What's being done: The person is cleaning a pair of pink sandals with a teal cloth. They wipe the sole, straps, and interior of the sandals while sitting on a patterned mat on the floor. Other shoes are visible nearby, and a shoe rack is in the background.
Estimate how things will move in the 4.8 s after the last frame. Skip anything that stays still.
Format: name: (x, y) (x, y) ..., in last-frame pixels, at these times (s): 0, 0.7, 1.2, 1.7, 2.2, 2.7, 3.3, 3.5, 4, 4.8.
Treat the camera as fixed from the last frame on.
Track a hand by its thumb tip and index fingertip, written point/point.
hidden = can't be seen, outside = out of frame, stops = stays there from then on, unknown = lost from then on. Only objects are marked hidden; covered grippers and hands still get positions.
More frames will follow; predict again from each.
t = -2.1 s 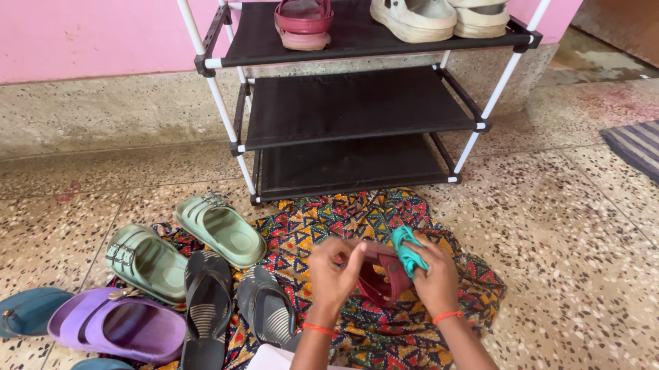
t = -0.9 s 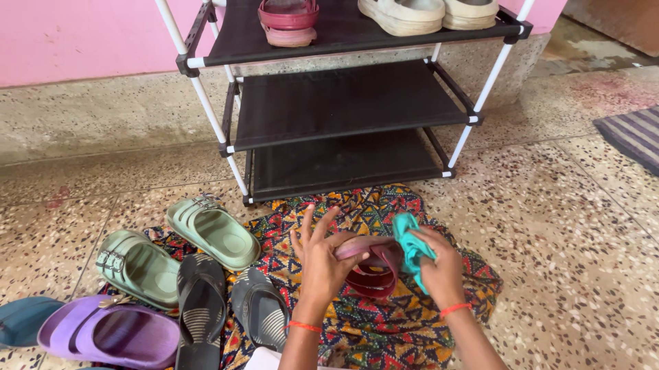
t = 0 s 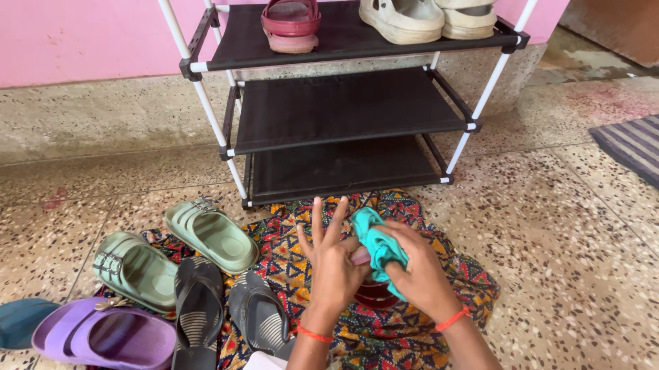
dark pink sandal: (371, 277) (366, 282) (372, 268) (377, 265) (379, 266) (386, 278) (383, 285) (385, 282) (380, 284) (375, 287)
teal cloth: (378, 247) (368, 245) (410, 245) (394, 233) (434, 250) (445, 252) (391, 260) (419, 253) (391, 260) (374, 263)
left hand: (364, 258)/(363, 255) (359, 244)/(332, 199) (358, 229)/(327, 199) (359, 235)/(341, 199) (346, 269)/(350, 241) (356, 280)/(357, 275) (361, 282)/(354, 254) (363, 278)/(347, 252) (359, 277)/(340, 254) (356, 287)/(334, 247)
right hand: (394, 262)/(378, 229) (389, 258)/(377, 237) (417, 248)/(417, 230) (393, 249)/(394, 217) (423, 249)/(427, 224) (436, 255)/(445, 239) (413, 276)/(385, 252) (438, 270)/(416, 244) (403, 272)/(387, 255) (391, 274)/(369, 259)

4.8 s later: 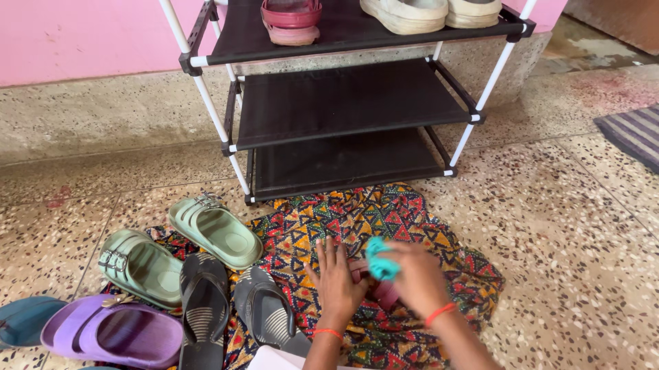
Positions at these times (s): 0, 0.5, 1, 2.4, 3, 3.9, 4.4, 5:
dark pink sandal: (381, 284) (396, 267) (382, 270) (376, 270) (381, 258) (372, 259) (381, 265) (367, 279)
teal cloth: (380, 259) (365, 268) (409, 248) (396, 251) (430, 247) (412, 235) (411, 241) (361, 239)
left hand: (362, 283)/(339, 244) (360, 276)/(336, 244) (372, 269)/(335, 246) (370, 281)/(333, 236) (358, 252)/(350, 240) (388, 256)/(373, 232) (385, 262)/(381, 217) (366, 233)/(358, 214)
right hand: (397, 271)/(375, 255) (385, 282)/(363, 262) (425, 268)/(409, 237) (416, 270)/(395, 248) (439, 256)/(427, 233) (420, 242)/(408, 223) (428, 249)/(402, 231) (388, 256)/(363, 234)

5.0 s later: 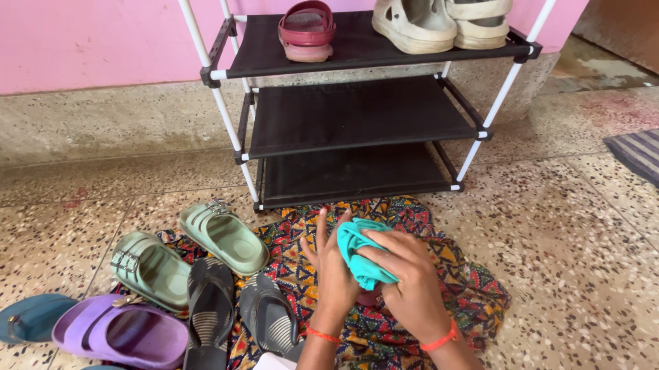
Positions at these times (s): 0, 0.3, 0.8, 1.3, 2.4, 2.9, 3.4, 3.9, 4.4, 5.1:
dark pink sandal: (369, 292) (372, 273) (365, 292) (367, 271) (356, 268) (354, 267) (347, 265) (349, 273) (353, 263) (350, 261)
teal cloth: (364, 252) (394, 237) (365, 250) (407, 235) (383, 240) (385, 234) (388, 259) (362, 239) (393, 260) (388, 265)
left hand: (369, 246)/(361, 227) (373, 260)/(374, 240) (361, 251)/(360, 237) (369, 256)/(364, 239) (360, 250)/(353, 233) (355, 248)/(349, 232) (349, 245)/(338, 231) (351, 247)/(346, 237) (353, 244)/(342, 232) (348, 240)/(336, 229)
right hand: (389, 270)/(366, 247) (406, 255)/(398, 228) (373, 268)/(360, 247) (412, 247)/(407, 219) (386, 256)/(384, 228) (386, 251)/(386, 222) (400, 271)/(388, 245) (377, 263)/(363, 231) (405, 270)/(395, 241) (401, 275)/(385, 244)

